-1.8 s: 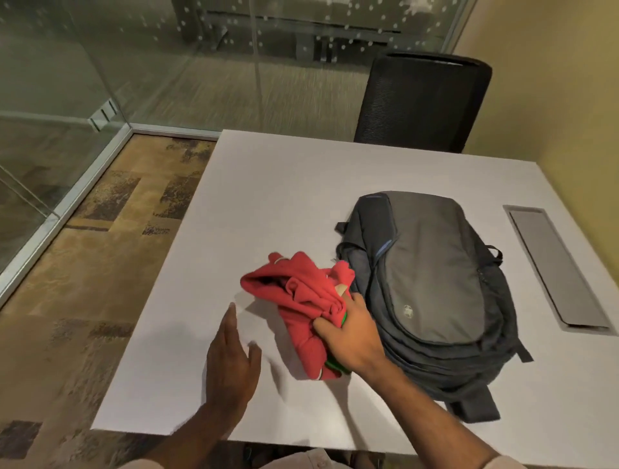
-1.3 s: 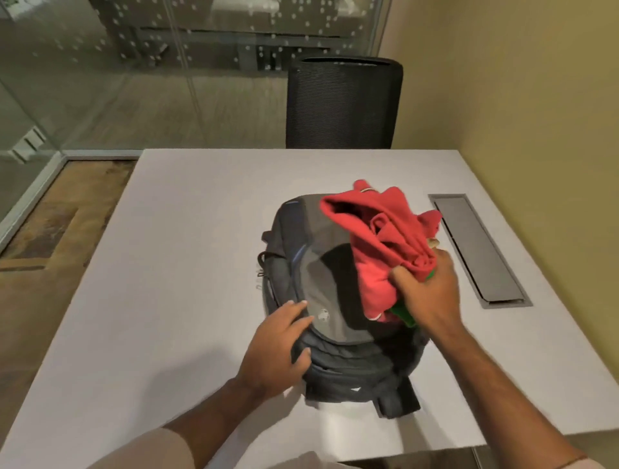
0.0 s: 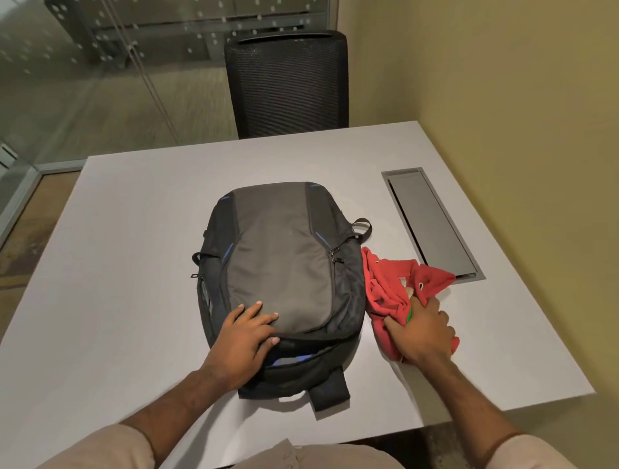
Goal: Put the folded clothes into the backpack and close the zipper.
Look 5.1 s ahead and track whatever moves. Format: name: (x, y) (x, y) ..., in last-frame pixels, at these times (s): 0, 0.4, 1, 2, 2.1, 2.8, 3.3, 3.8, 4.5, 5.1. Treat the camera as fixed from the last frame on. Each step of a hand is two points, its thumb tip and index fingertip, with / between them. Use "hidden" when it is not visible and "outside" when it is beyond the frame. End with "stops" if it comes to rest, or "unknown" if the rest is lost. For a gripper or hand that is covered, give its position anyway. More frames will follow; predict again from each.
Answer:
red and green folded clothes: (401, 295) (386, 262) (265, 238) (269, 259) (273, 265) (259, 273) (263, 306) hidden hidden hidden
black and grey backpack: (282, 287) (274, 284) (258, 248) (270, 259) (270, 262) (256, 274) (263, 274) (269, 275) (253, 272) (259, 265)
left hand: (278, 335)/(282, 332) (250, 232)/(241, 248) (228, 107)/(224, 129) (238, 136)/(235, 152) (240, 140)/(238, 157) (226, 178)/(229, 196) (236, 271)/(234, 284) (243, 361)/(256, 344) (186, 278)/(187, 263) (190, 266)/(193, 265)
right hand: (386, 314)/(412, 296) (387, 281)/(406, 267) (289, 272)/(320, 230) (248, 293)/(267, 273) (235, 315)/(247, 290) (265, 303)/(283, 257) (337, 297)/(330, 293) (326, 320)/(338, 317) (249, 257)/(255, 246) (188, 258)/(186, 255)

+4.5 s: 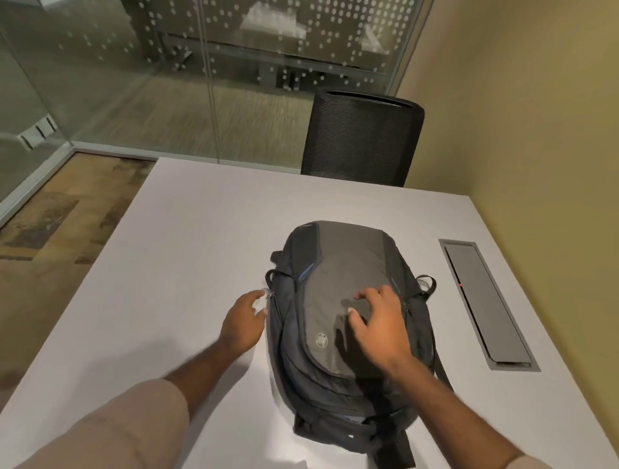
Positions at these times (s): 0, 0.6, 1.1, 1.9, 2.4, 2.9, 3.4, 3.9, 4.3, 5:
black and grey backpack: (346, 324) (343, 314) (345, 308) (345, 311) (347, 320) (352, 325) (351, 329) (357, 332) (364, 333) (364, 333)
left hand: (263, 310)/(263, 294) (267, 298)/(269, 297) (265, 290)/(270, 303) (276, 289)/(272, 295) (274, 293)/(269, 301) (291, 365)/(285, 369) (279, 351)/(278, 363) (278, 367)/(280, 379) (327, 418)/(341, 413) (335, 422)/(341, 419)
right hand: (351, 311)/(356, 300) (273, 292)/(268, 287) (271, 286)/(267, 290) (274, 361)/(276, 360) (288, 392)/(289, 388) (285, 387)/(284, 387) (329, 433)/(330, 438) (368, 456)/(360, 438) (356, 435)/(360, 440) (413, 421)/(421, 437)

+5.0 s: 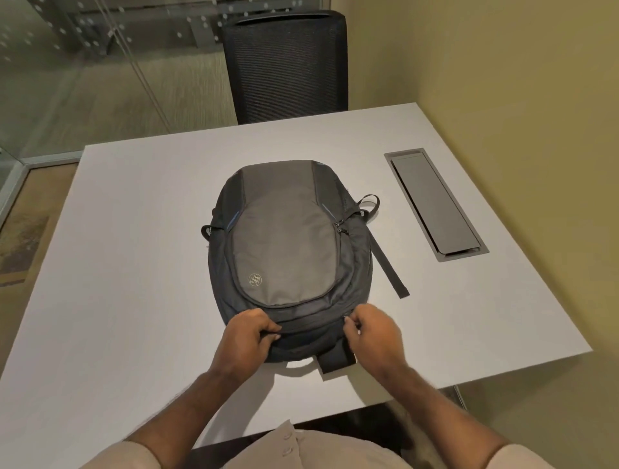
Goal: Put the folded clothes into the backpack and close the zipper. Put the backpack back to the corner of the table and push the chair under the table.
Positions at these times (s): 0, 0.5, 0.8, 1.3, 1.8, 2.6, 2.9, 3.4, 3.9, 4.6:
black and grey backpack: (290, 254) (291, 253) (290, 252) (293, 253) (292, 252) (292, 258) (286, 255) (233, 213) (239, 201) (249, 208)
left hand: (277, 337)/(280, 333) (288, 333)/(292, 321) (357, 304)/(349, 286) (353, 304)/(349, 308) (351, 307)/(349, 311) (221, 360)/(229, 296) (237, 341)/(238, 283) (141, 215)/(169, 176) (174, 133)/(171, 122) (199, 235)/(191, 193)
right hand: (348, 319)/(355, 330) (376, 294)/(379, 304) (372, 295)/(376, 303) (388, 269)/(394, 278) (384, 224)/(383, 226) (361, 316)/(329, 276) (354, 298)/(324, 277) (329, 214)/(317, 207) (317, 147)/(326, 142) (307, 211)/(353, 183)

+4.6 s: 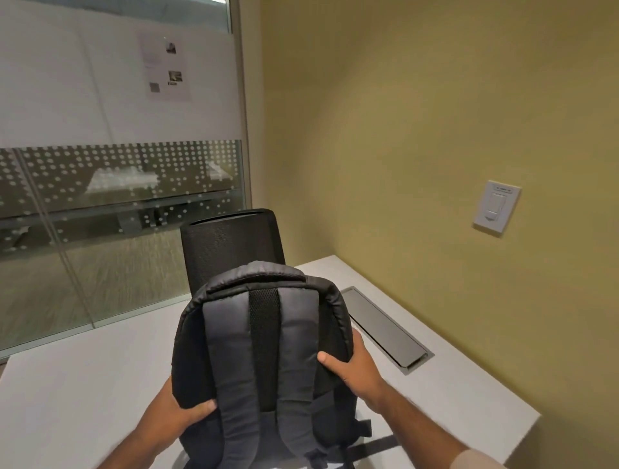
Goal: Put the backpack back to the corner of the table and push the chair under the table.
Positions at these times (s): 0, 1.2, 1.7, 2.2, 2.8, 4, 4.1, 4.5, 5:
black and grey backpack: (263, 367) (405, 305) (482, 315) (480, 308) (481, 311) (495, 337) stops
left hand: (227, 406)/(197, 370) (350, 306)/(345, 307) (437, 295)/(428, 284) (439, 305)/(428, 284) (443, 358)/(421, 322) unknown
right hand: (316, 355)/(336, 325) (458, 354)/(467, 339) (524, 370)/(534, 359) (525, 356)/(530, 348) (529, 376)/(561, 362) unknown

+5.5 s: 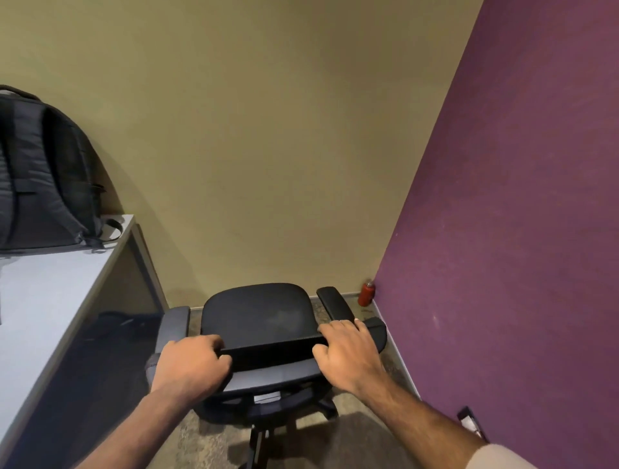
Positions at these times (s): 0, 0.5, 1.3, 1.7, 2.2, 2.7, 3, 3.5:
black office chair with armrests: (266, 350) (321, 391) (307, 398) (241, 405) (164, 403) (155, 357) (137, 355) (80, 371)
left hand: (224, 349)/(223, 350) (274, 404)/(266, 387) (277, 423)/(264, 410) (226, 424)/(220, 431) (157, 422)/(161, 433) (124, 370)/(95, 388) (92, 369)/(66, 391) (20, 389)/outside
right hand: (322, 343)/(321, 335) (369, 362)/(358, 353) (349, 347)/(335, 340) (296, 327)/(279, 324) (228, 315)/(213, 317) (170, 295)/(158, 302) (141, 294)/(127, 303) (83, 300)/(68, 307)

